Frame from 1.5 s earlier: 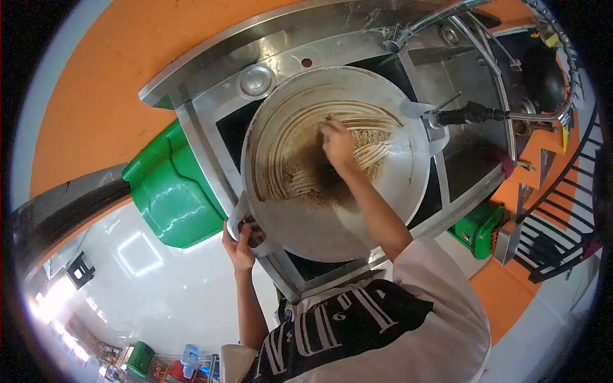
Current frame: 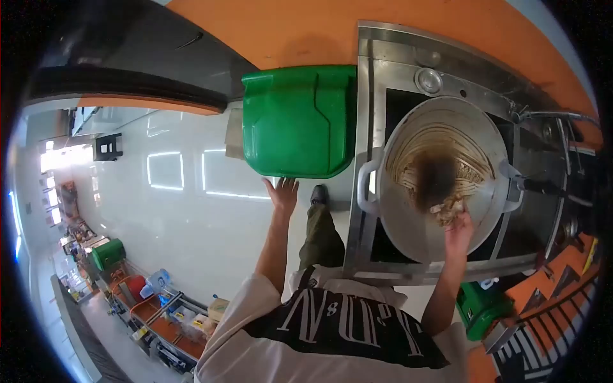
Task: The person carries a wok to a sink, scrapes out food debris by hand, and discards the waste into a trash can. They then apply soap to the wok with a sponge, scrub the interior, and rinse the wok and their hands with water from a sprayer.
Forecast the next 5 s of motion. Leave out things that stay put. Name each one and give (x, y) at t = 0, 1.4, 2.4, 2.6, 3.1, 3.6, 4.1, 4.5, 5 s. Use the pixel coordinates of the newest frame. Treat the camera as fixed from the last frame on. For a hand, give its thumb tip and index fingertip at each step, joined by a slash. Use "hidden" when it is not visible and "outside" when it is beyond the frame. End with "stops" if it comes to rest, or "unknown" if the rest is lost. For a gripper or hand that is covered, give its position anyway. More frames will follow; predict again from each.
green trash can lid: (298, 122) (268, 76) (272, 78) (276, 79) (277, 81) (296, 124) (298, 117) stops
crumpled clear plastic bag: hidden hidden (279, 135) (283, 134) (291, 148) (462, 235) (500, 166) (494, 158) (474, 161)
left hand: (264, 180)/(288, 177) (210, 96)/(214, 82) (213, 93)/(218, 81) (214, 93)/(218, 80) (214, 102)/(217, 90) (258, 178)/(259, 167) (376, 183)/(362, 162) (383, 173)/(379, 155) (385, 170)/(384, 154)
right hand: (461, 212)/(461, 197) (282, 149)/(277, 142) (286, 145)/(284, 135) (281, 145)/(284, 134) (307, 160)/(304, 152) (463, 244)/(471, 230) (495, 184)/(500, 172) (491, 177)/(495, 162) (464, 175)/(470, 162)

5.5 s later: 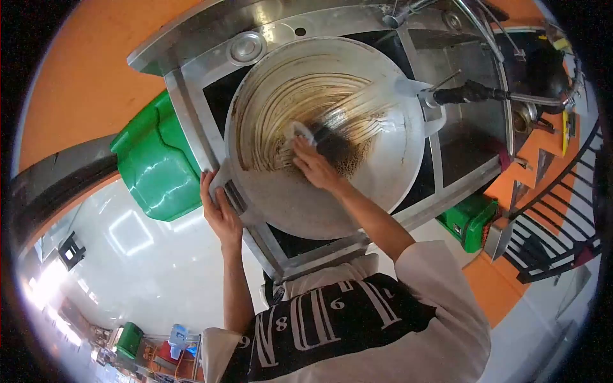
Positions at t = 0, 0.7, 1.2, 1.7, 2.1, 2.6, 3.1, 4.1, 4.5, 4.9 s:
crumpled clear plastic bag: (300, 135) (310, 155) (374, 83) (302, 106) (289, 175) (368, 114) (281, 178) (337, 167) (344, 144) (323, 158)
left hand: (217, 190)/(211, 173) (223, 186)/(215, 170) (225, 185)/(220, 168) (226, 182)/(222, 167) (225, 184)/(222, 169) (224, 186)/(222, 171) (225, 189)/(221, 174) stops
right hand: (295, 161)/(293, 142) (322, 162)/(313, 145) (377, 102)/(376, 80) (309, 126)/(295, 108) (311, 182)/(297, 169) (382, 142)/(366, 120) (291, 189)/(279, 168) (340, 185)/(330, 166) (348, 157)/(345, 140) (327, 177)/(318, 159)

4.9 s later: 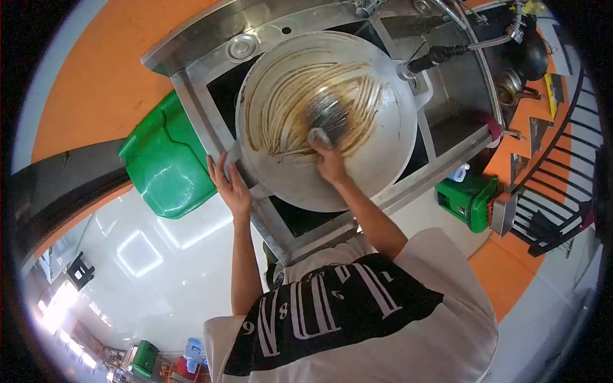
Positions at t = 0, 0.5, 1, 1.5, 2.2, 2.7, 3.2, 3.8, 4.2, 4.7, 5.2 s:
large silver two-handled wok: (326, 122) (333, 121) (333, 121) (333, 121) (333, 121) (333, 121) (337, 122) (437, 134) (476, 103) (449, 80) (448, 92)
green trash can lid: (166, 160) (166, 160) (176, 155) (169, 166) (143, 170) (171, 164) stops
crumpled clear plastic bag: (319, 140) (263, 157) (247, 237) (238, 247) hidden hidden hidden hidden hidden hidden hidden
left hand: (231, 166)/(226, 154) (211, 184)/(206, 170) (176, 218)/(193, 204) (155, 236)/(176, 214) (117, 247)/(132, 217) (227, 223)/(222, 208) (239, 183)/(243, 186) (348, 175)/(360, 194) (465, 146)/(461, 156) (457, 139)/(452, 142) (454, 147)/(452, 150)
right hand: (325, 156)/(315, 141) (275, 165)/(260, 147) (260, 241)/(240, 221) (239, 245)/(234, 235) (190, 235)/(178, 222) (447, 164)/(445, 155) (430, 89)/(433, 87) (504, 81)/(498, 78) (506, 46)/(502, 45) (467, 22)/(465, 18) (459, 33)/(456, 29)

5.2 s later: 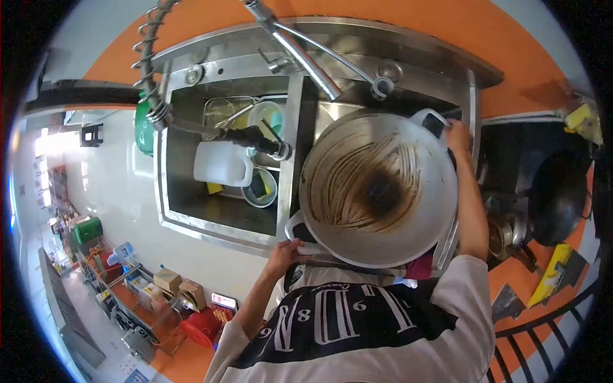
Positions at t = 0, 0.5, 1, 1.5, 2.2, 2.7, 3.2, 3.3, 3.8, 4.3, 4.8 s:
large silver two-handled wok: (378, 190) (372, 184) (369, 183) (369, 183) (369, 183) (372, 185) (391, 208) (392, 202) (379, 168) (372, 169) (372, 169)
left hand: (297, 241)/(302, 244) (320, 247)/(323, 244) (237, 233)/(243, 232) (220, 217)/(220, 215) (261, 243)/(268, 243) (308, 227)/(315, 224) (287, 252)/(295, 241) (279, 245)/(288, 231) (267, 171)/(277, 157) (216, 185)/(221, 177) (199, 212)/(198, 207)
right hand: (447, 126)/(448, 120) (411, 139)/(412, 131) (263, 208)/(260, 199) (254, 187)/(263, 176) (258, 185)/(263, 180) (420, 218)/(426, 224) (425, 277)/(419, 278) (416, 282)/(411, 281) (371, 242)/(371, 242) (291, 244)/(287, 245) (254, 192)/(259, 180)

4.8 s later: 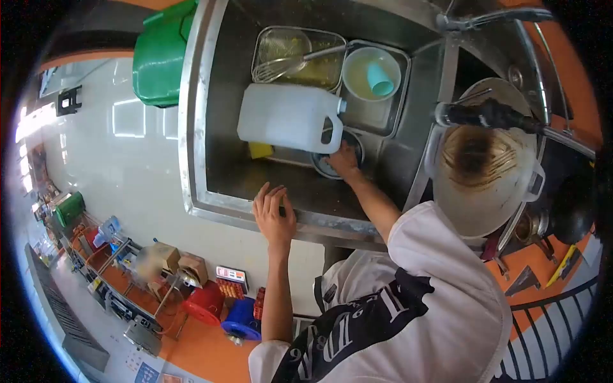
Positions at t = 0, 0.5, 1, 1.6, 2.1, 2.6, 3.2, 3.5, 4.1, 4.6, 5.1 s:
yellow sponge with dark scouring side: (343, 164) (339, 169) (401, 195) (521, 168) (461, 158) (333, 156) (339, 155) (348, 171) (506, 154) (467, 130) (325, 163)
left hand: (284, 196)/(284, 189) (286, 199)/(287, 193) (294, 204)/(294, 200) (294, 206)/(294, 201) (290, 206)/(291, 202) (283, 198)/(282, 194) (284, 203)/(284, 200) (290, 209)/(289, 205) (289, 213)/(286, 209) (292, 214)/(286, 212) (291, 209)/(286, 206)
right hand: (327, 160)/(332, 144) (329, 164)/(339, 155) (418, 224)/(410, 184) (533, 184)/(530, 174) (473, 192)/(473, 171) (336, 162)/(324, 154) (330, 160)/(329, 149) (348, 182)/(346, 180) (521, 188)/(516, 183) (482, 200)/(479, 185) (344, 215)/(343, 193)

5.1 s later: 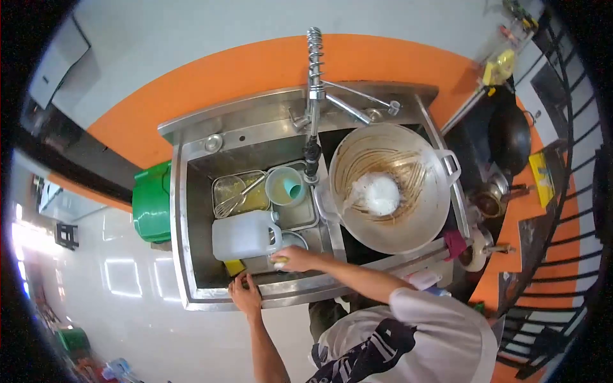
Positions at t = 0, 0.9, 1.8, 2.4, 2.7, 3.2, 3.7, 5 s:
left hand: (248, 277)/(245, 277) (253, 271)/(252, 274) (255, 280)/(253, 278) (192, 363)/(194, 362) (225, 379)/(227, 378) (152, 346)/(155, 345) (165, 331)/(168, 330) (182, 332)/(185, 329)
right hand: (280, 267)/(276, 256) (348, 160)/(339, 146) (308, 234)/(295, 217) (159, 258)/(158, 236) (143, 245)/(139, 225) (153, 244)/(151, 236) (184, 228)/(187, 223) (243, 329)/(211, 304)

